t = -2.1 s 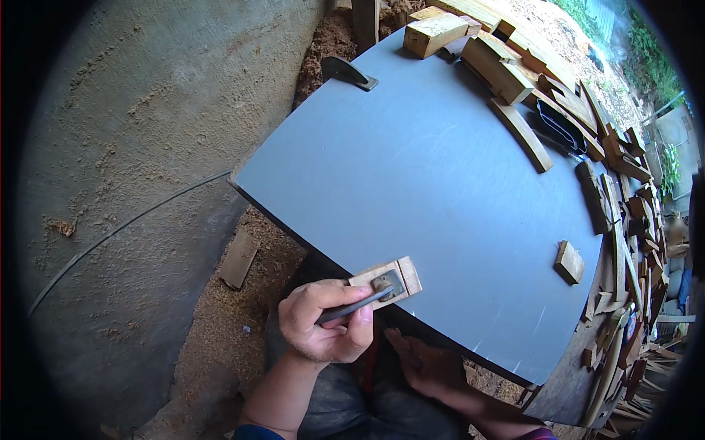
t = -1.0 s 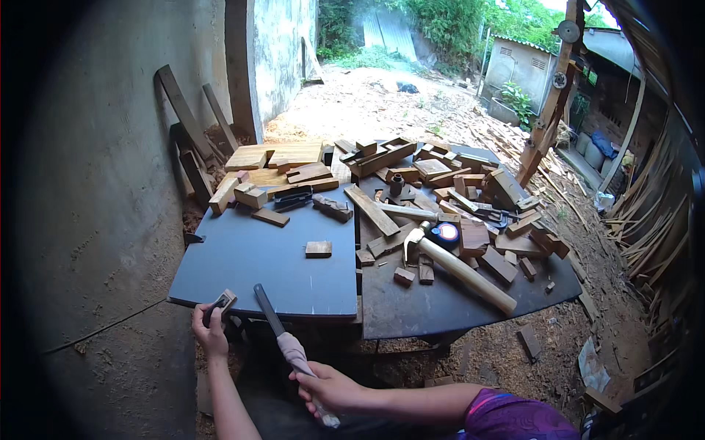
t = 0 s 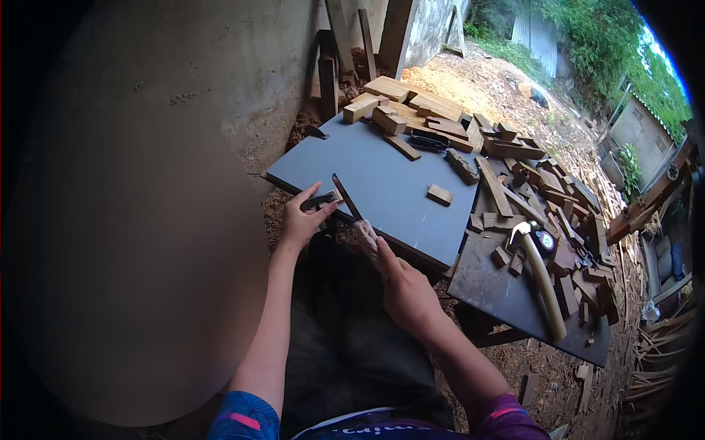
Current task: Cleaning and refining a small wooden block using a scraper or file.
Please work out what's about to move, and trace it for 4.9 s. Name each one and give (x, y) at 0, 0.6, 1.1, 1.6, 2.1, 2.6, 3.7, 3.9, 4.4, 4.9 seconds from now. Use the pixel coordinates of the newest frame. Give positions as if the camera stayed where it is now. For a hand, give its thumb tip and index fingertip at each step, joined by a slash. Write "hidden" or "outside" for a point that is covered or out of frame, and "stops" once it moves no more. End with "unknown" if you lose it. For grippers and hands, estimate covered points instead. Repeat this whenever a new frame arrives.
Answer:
metal file with cloth-wrapped handle: (361, 224) (326, 198) (326, 198) (328, 197) (325, 195) (327, 201) (330, 215) (325, 194) (318, 193) (318, 191)
left hand: (328, 204)/(316, 186) (322, 210)/(316, 194) (322, 208)/(317, 194) (324, 208)/(319, 193) (320, 206)/(316, 193) (336, 208)/(333, 194) (334, 251)/(325, 251) (330, 223)/(320, 230) (328, 223)/(318, 227) (334, 223)/(321, 226)
right hand: (389, 283)/(381, 240) (348, 251)/(342, 215) (356, 254)/(346, 214) (357, 256)/(345, 212) (347, 245)/(338, 203) (322, 238)/(326, 235) (324, 261)/(326, 268) (316, 237)/(319, 247) (313, 241)/(317, 248) (320, 245)/(326, 256)

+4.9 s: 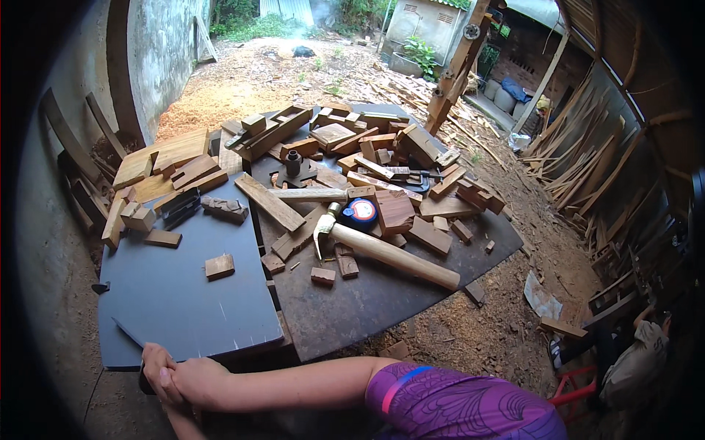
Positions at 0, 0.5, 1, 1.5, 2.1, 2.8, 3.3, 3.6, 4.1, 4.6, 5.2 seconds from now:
metal file with cloth-wrapped handle: (143, 346) (146, 347) (151, 352) (155, 351) (175, 364) (146, 347) (148, 345) (179, 371) (177, 366) (179, 367) (162, 355)
left hand: (175, 369)/(172, 371) (181, 370)/(178, 373) (186, 371)/(183, 376) (190, 371)/(188, 373) (204, 379)/(199, 382) (178, 364)/(177, 368) (184, 364)/(183, 371) (214, 386)/(209, 390) (214, 382)/(211, 386) (215, 383)/(209, 388) (196, 373)/(192, 378)
right hand: (187, 387)/(201, 389) (189, 387)/(203, 390) (198, 390)/(208, 391) (202, 389)/(212, 389) (215, 397)/(228, 402) (190, 383)/(202, 385) (199, 385)/(207, 387) (225, 403)/(227, 398) (227, 399)/(235, 401) (225, 400)/(230, 400) (209, 393)/(217, 392)

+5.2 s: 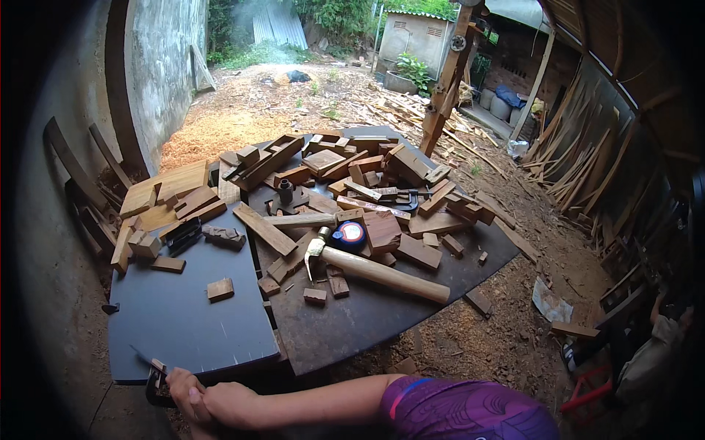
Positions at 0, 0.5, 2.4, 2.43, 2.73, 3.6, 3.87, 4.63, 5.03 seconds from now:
metal file with cloth-wrapped handle: (165, 373) (157, 374) (152, 362) (151, 363) (168, 371) (174, 373) (170, 373) (154, 363) (154, 365)
left hand: (196, 389)/(194, 395) (187, 385)/(188, 391) (190, 368)/(196, 379) (185, 364)/(191, 376) (200, 372)/(208, 383) (210, 379)/(213, 387) (203, 377)/(208, 386) (189, 363)/(195, 372) (189, 367)/(194, 377)
right hand: (210, 409)/(218, 408) (205, 403)/(210, 403) (217, 392)/(220, 393) (210, 389)/(212, 390) (231, 398)/(231, 398) (235, 400)/(235, 400) (229, 398)/(230, 399) (214, 383)/(214, 387) (215, 390)/(215, 389)

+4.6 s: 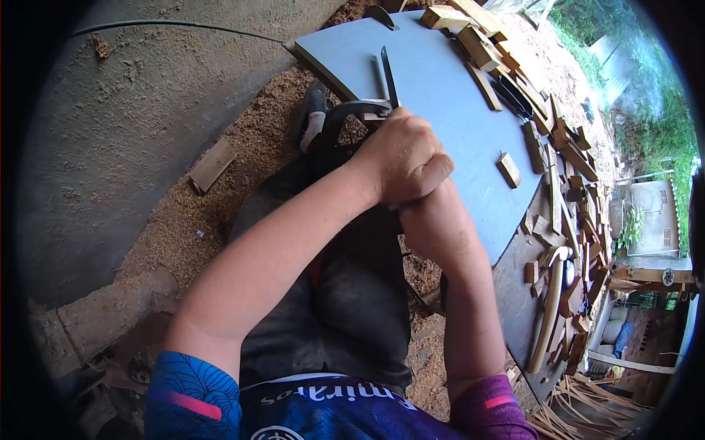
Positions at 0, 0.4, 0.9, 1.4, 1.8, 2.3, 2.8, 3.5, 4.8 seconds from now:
metal file with cloth-wrapped handle: (395, 106) (396, 107) (400, 120) (395, 115) (397, 104) (394, 101) (395, 109) (410, 153) (399, 122)
left hand: (444, 167)/(419, 171) (448, 173)/(414, 172) (454, 190)/(419, 191) (448, 177)/(416, 180) (447, 161)/(415, 168) (447, 156)/(416, 163) (454, 168)/(417, 173) (459, 224)/(427, 221) (426, 190)/(393, 187)
right hand: (412, 199)/(404, 198) (404, 203)/(401, 201) (408, 219)/(404, 218) (405, 211)/(402, 213) (408, 200)/(402, 195) (407, 199)/(402, 198) (410, 203)/(405, 201) (411, 246)/(408, 245) (371, 222)/(368, 215)

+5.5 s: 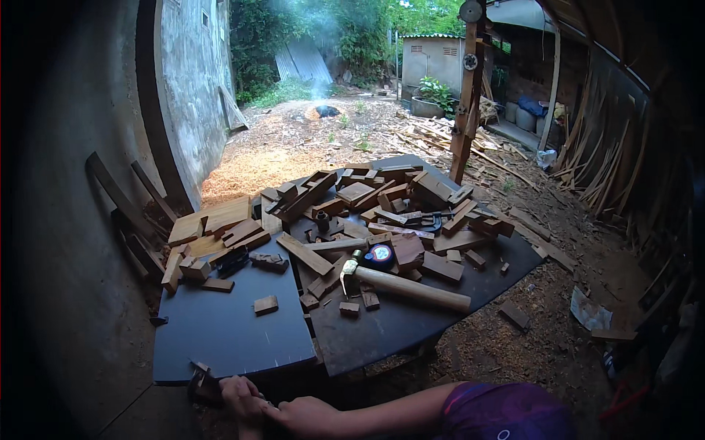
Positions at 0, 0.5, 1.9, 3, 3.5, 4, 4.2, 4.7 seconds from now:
metal file with cloth-wrapped handle: (224, 383) (217, 387) (197, 367) (212, 369) (194, 365) (204, 371) (203, 369) (194, 370)
left hand: (240, 381)/(248, 394) (225, 392)/(235, 399) (214, 367)/(226, 384) (237, 360)/(249, 371) (216, 353)/(229, 370) (227, 358)/(238, 374) (227, 358)/(239, 373) (215, 358)/(228, 377)
right hand: (276, 417)/(258, 403) (275, 423)/(244, 405) (262, 407)/(240, 390) (286, 394)/(259, 383) (263, 387)/(236, 376) (277, 392)/(248, 381) (280, 394)/(251, 382) (268, 393)/(246, 387)

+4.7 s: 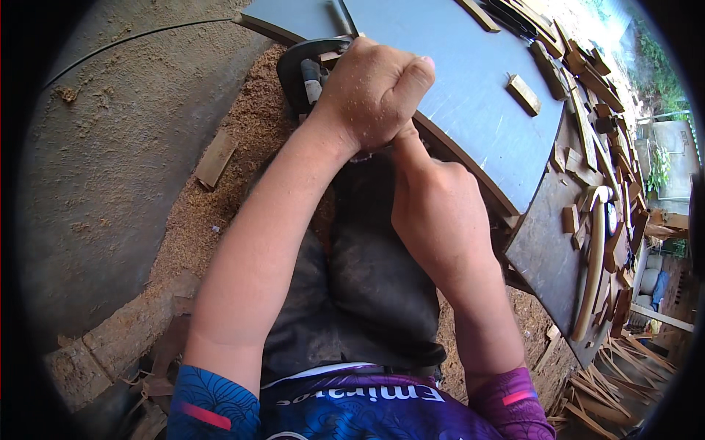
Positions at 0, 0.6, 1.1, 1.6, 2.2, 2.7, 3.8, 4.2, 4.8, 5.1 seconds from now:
metal file with cloth-wrapped handle: (357, 36) (393, 82) (382, 88) (366, 21) (373, 89) (355, 58) (392, 91) (366, 55) (399, 114) (366, 48)
left hand: (433, 62)/(394, 98) (466, 128)/(426, 146) (458, 127)/(418, 161) (405, 45)/(393, 64) outside outside outside (328, 2)/(287, 3) (342, 5)/(296, 11) (345, 1)/(291, 4)
right hand: (415, 175)/(397, 136) (430, 223)/(419, 175) (417, 245)/(416, 179) (388, 178)/(391, 106) (378, 203)/(385, 128) (352, 139)/(366, 71) (401, 169)/(406, 92) (376, 123)/(376, 55) (410, 206)/(408, 124) (381, 132)/(380, 58)

